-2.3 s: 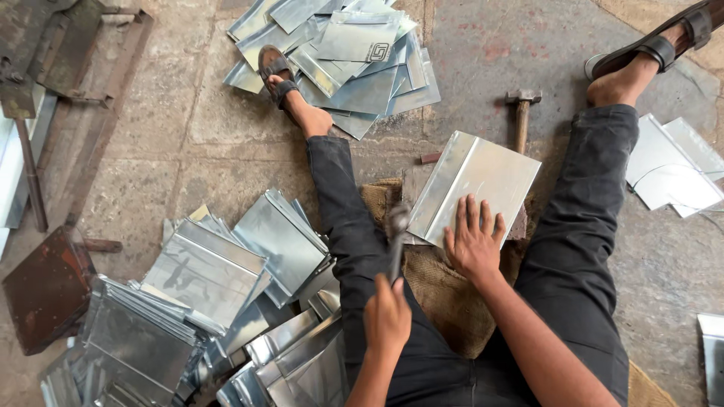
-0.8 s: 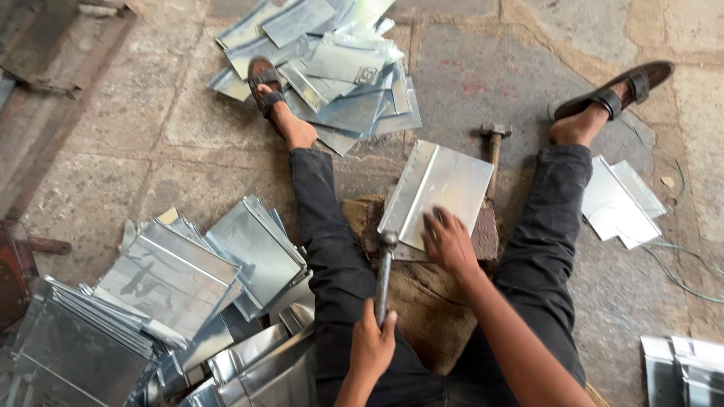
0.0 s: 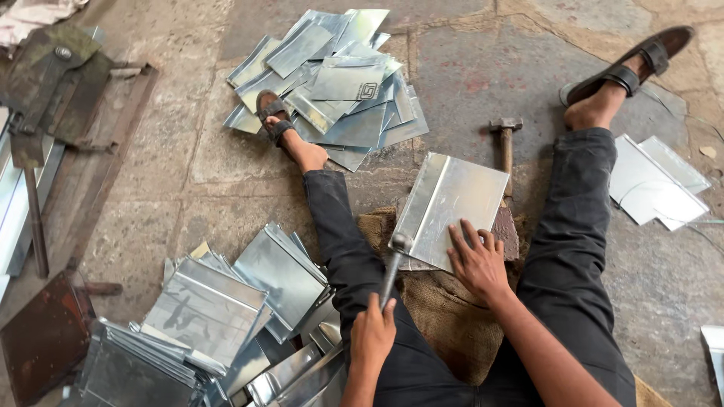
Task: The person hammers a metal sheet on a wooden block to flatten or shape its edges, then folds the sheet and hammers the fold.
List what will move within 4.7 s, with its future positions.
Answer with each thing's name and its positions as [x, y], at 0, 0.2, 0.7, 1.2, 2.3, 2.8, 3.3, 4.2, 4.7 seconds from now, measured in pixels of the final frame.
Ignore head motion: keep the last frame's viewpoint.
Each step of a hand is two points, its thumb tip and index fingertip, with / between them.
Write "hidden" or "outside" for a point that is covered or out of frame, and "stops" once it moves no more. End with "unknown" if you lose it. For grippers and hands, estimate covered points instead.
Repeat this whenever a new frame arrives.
steel-handled ball-peen hammer: [390, 277] [389, 270] [373, 271] [388, 263] [401, 268] [400, 274] [393, 278] [381, 264] [487, 294]
ribbed metal sheet with folded edge: [450, 213] [452, 210] [451, 212] [454, 201] [456, 210] [455, 219] [457, 204] [455, 225] [446, 235]
left hand: [389, 299]/[380, 304] [392, 297]/[380, 301] [380, 304]/[376, 311] [395, 297]/[381, 296] [404, 303]/[390, 302] [400, 289]/[388, 293] [396, 307]/[381, 307] [393, 294]/[391, 304] [461, 320]/[458, 315]
right hand: [449, 251]/[450, 224] [448, 250]/[452, 225] [439, 244]/[447, 213] [443, 241]/[449, 212] [446, 247]/[450, 219] [447, 247]/[450, 219] [446, 247]/[450, 218] [447, 255]/[455, 226] [479, 302]/[480, 286]

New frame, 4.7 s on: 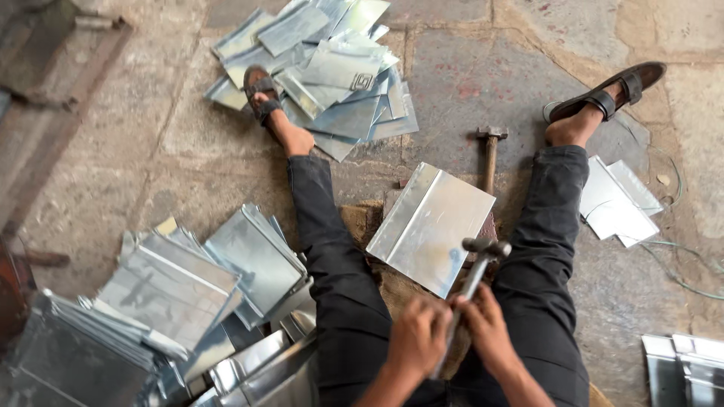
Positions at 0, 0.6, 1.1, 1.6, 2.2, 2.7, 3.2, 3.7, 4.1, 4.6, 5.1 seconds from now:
steel-handled ball-peen hammer: [469, 288] [487, 277] [485, 281] [499, 281] [461, 272] [642, 288] [631, 218] [487, 243] [517, 230] [557, 213] [547, 237]
ribbed metal sheet with folded edge: [431, 230] [433, 216] [428, 215] [428, 204] [427, 188] [428, 177] [428, 172] [429, 170] stops
left hand: [446, 312]/[442, 307] [409, 214]/[393, 192] [380, 197]/[375, 195] [386, 180]/[380, 187] [403, 173]/[374, 180] [402, 166]/[381, 174] [404, 162]/[381, 171] [401, 160]/[381, 168] stops
right hand: [460, 296]/[460, 281] [484, 293]/[482, 283] [483, 286]/[477, 289] [485, 288]/[494, 283] [458, 284]/[461, 286] [551, 235]/[553, 232] [568, 264]/[562, 267] [502, 282]/[502, 288] [577, 242]/[577, 251] [588, 276]/[585, 292] [529, 285]/[539, 300]

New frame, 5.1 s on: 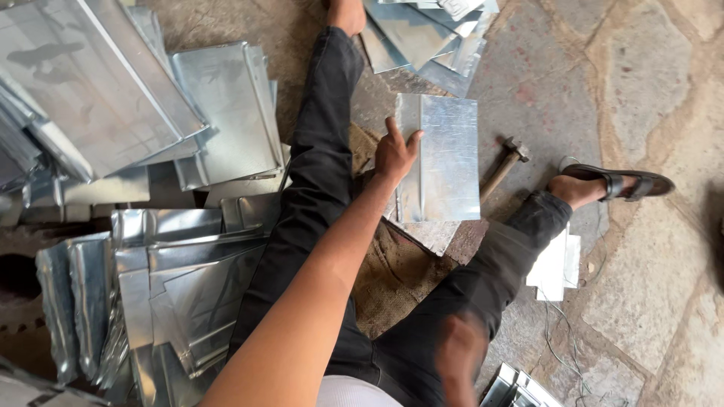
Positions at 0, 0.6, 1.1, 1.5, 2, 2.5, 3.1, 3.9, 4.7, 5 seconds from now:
steel-handled ball-peen hammer: [489, 283] [520, 279] [550, 276] [589, 374] [520, 307] [459, 247] [494, 264] [444, 262] [544, 272] [425, 268]
ribbed metal sheet with folded edge: [437, 158] [434, 156] [434, 159] [435, 159] [436, 158] [436, 159] [431, 160] [429, 158] [424, 157] [420, 161]
left hand: [420, 132]/[393, 122] [417, 131]/[390, 121] [414, 131]/[387, 118] [413, 130]/[391, 122] [416, 132]/[393, 122] [412, 128]/[387, 116] [406, 134]/[386, 127] [407, 134]/[383, 124] [404, 135]/[379, 122] [402, 136]/[376, 121]
right hand: [451, 311]/[447, 325] [539, 321]/[533, 332] [511, 305]/[497, 316] [473, 300]/[468, 300] [543, 324]/[531, 332] [458, 291]/[443, 304] [461, 304]/[460, 303] [440, 301]/[432, 312] [514, 323]/[488, 324] [434, 300]/[428, 310]

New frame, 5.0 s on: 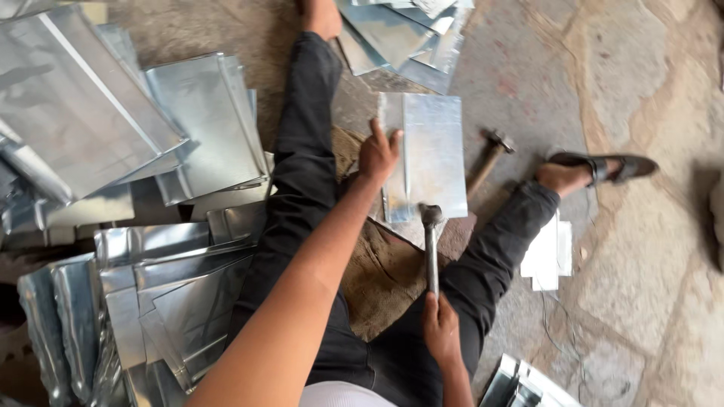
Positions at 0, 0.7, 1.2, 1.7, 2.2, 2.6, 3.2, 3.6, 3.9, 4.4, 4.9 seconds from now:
steel-handled ball-peen hammer: [432, 262] [464, 260] [476, 273] [454, 285] [492, 282] [586, 267] [455, 290] [465, 303] [467, 302] [468, 309] [467, 292]
ribbed metal sheet with folded edge: [422, 157] [428, 160] [430, 159] [421, 178] [425, 167] [425, 165] [413, 170] [378, 168] [382, 177] [439, 201] [427, 180]
left hand: [402, 134]/[376, 120] [404, 133]/[378, 119] [404, 137]/[376, 123] [402, 150]/[375, 136] [400, 143]/[377, 134] [401, 137]/[379, 126] [389, 140]/[367, 129] [343, 133]/[327, 132] [338, 166]/[321, 156] [412, 214]/[394, 198] [401, 171]/[380, 156]
right hand: [443, 293]/[438, 303] [470, 307]/[457, 325] [472, 320]/[456, 337] [453, 324]/[440, 335] [455, 299]/[445, 307] [538, 319]/[507, 319] [453, 322]/[439, 337] [454, 325]/[444, 339] [458, 326]/[448, 343] [458, 332]/[448, 348] [440, 317]/[435, 325]

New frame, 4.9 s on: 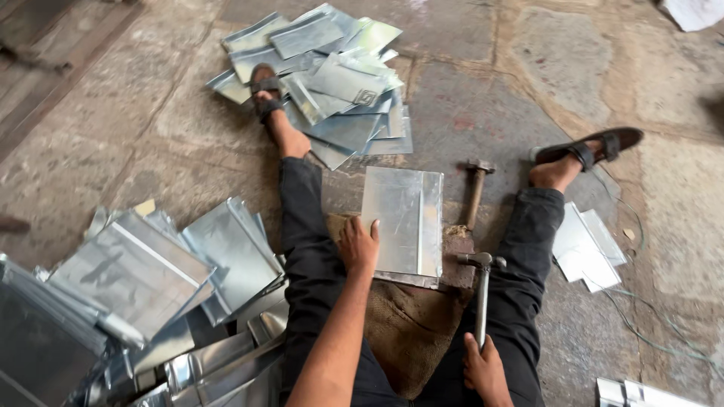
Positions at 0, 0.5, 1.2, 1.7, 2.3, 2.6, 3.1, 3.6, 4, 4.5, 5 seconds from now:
steel-handled ball-peen hammer: [482, 303] [457, 296] [475, 291] [679, 385] [518, 311] [459, 284] [698, 320] [663, 284] [491, 261] [688, 347] [548, 229]
ribbed metal sheet with folded edge: [402, 222] [394, 229] [398, 210] [403, 210] [404, 206] [403, 202] [405, 201] [405, 203] [403, 203] stops
left hand: [377, 224]/[357, 220] [400, 239]/[394, 218] [399, 219]/[393, 197] [403, 226]/[397, 200] [404, 227]/[396, 195] [405, 225]/[394, 195] [402, 226]/[389, 193] [402, 228]/[390, 197] stops
right hand: [467, 336]/[468, 346] [449, 334]/[463, 324] [477, 320]/[466, 330] [568, 173]/[576, 168] [554, 313]/[560, 305] [475, 308]/[480, 307] [546, 314]/[544, 318] [586, 294]/[571, 314] [461, 306]/[467, 314] [577, 313]/[567, 324] [545, 292]/[534, 308]

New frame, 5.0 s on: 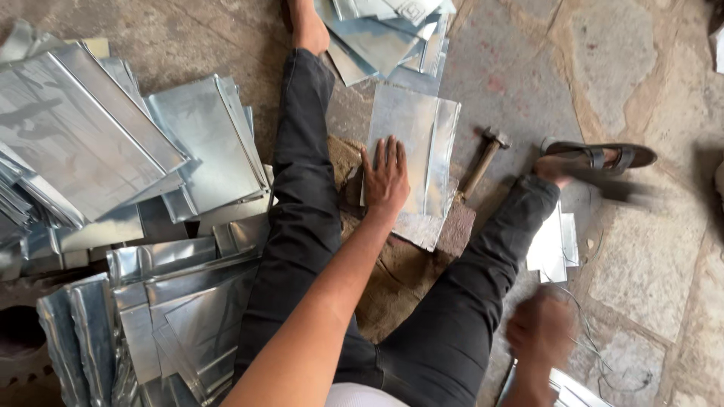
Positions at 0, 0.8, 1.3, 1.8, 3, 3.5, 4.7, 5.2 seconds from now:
steel-handled ball-peen hammer: [577, 237] [618, 300] [488, 278] [464, 250] [452, 273] [473, 270] [426, 253] [427, 253]
ribbed metal sheet with folded edge: [412, 149] [410, 153] [401, 157] [404, 155] [382, 189] [381, 189] [403, 257] [347, 229]
left hand: [397, 178]/[396, 145] [397, 177]/[396, 142] [398, 181]/[394, 146] [389, 179]/[390, 146] [370, 256]/[387, 216] [356, 252]/[383, 218] [402, 216]/[384, 202] [359, 162]/[345, 152]
right hand: [548, 297]/[529, 308] [551, 333]/[529, 324] [484, 316]/[466, 326] [451, 271]/[447, 271] [442, 285]/[437, 294] [440, 286]/[449, 288] [412, 281]/[415, 289] [417, 276]/[417, 287]

